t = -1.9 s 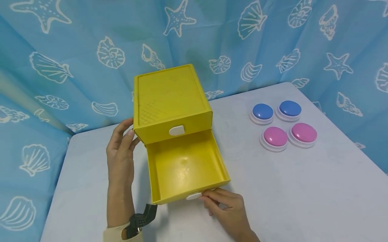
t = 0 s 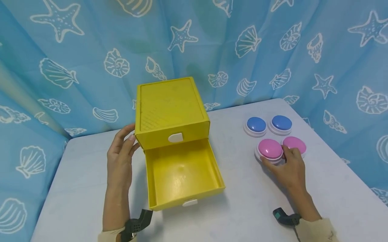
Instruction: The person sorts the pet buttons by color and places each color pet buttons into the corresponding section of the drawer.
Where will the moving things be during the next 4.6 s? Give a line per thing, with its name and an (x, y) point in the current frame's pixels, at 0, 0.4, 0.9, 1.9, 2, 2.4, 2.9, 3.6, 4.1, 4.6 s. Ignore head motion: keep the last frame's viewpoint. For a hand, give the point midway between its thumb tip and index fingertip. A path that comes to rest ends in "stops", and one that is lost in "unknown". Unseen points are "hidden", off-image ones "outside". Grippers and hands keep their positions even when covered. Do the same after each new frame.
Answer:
pink pet button: (270, 151) (264, 153) (251, 138) (213, 144) (210, 147) (196, 154) (178, 162) (170, 186) stops
right hand: (272, 151) (266, 154) (253, 142) (218, 146) (215, 148) (200, 155) (181, 163) (175, 173) (196, 162) (226, 150)

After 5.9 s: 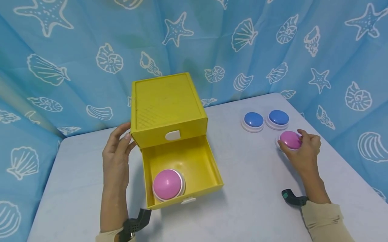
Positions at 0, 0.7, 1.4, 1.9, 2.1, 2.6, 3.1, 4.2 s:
pink pet button: (290, 141) (291, 142) (287, 141) (268, 142) (264, 144) (253, 148) (248, 153) (217, 163)
right hand: (289, 135) (293, 140) (289, 140) (271, 141) (266, 144) (256, 148) (252, 153) (224, 162)

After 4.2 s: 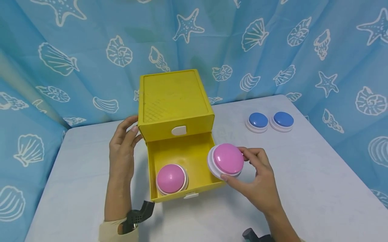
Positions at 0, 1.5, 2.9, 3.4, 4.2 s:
pink pet button: (227, 161) (193, 147) stops
yellow drawer with white handle: (185, 167) (185, 168) (184, 162) (183, 160) (182, 155)
right hand: (230, 160) (201, 200) (199, 187) (197, 182) (195, 174)

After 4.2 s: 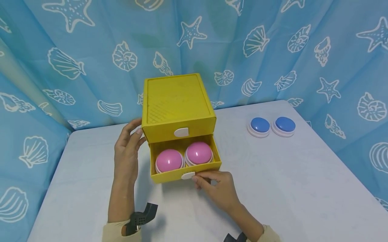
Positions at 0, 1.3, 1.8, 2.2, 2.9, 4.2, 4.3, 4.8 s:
yellow drawer with white handle: (184, 158) (184, 154) (183, 153) (183, 150) (182, 147) stops
right hand: (197, 177) (195, 169) (195, 166) (194, 162) (192, 154) (192, 160) (193, 161) (195, 172)

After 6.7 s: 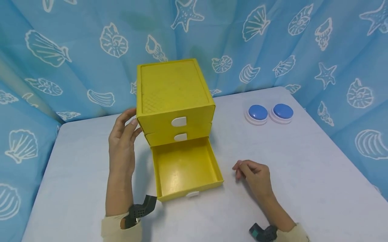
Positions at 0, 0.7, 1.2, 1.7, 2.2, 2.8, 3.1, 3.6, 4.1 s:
blue pet button: (257, 114) (258, 115) (257, 115) (255, 123) (240, 138) (228, 150) (223, 153) (207, 162) (190, 169)
right hand: (239, 164) (260, 121) (259, 118) (257, 125) (243, 142) (232, 153) (227, 156) (212, 164) (197, 170)

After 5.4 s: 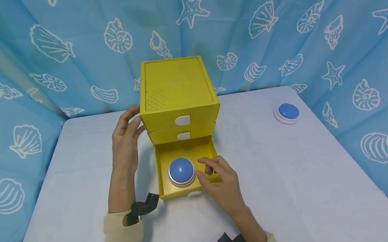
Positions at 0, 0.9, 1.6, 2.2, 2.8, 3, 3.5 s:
right hand: (200, 167) (198, 171) (208, 159) (266, 128) (291, 119) stops

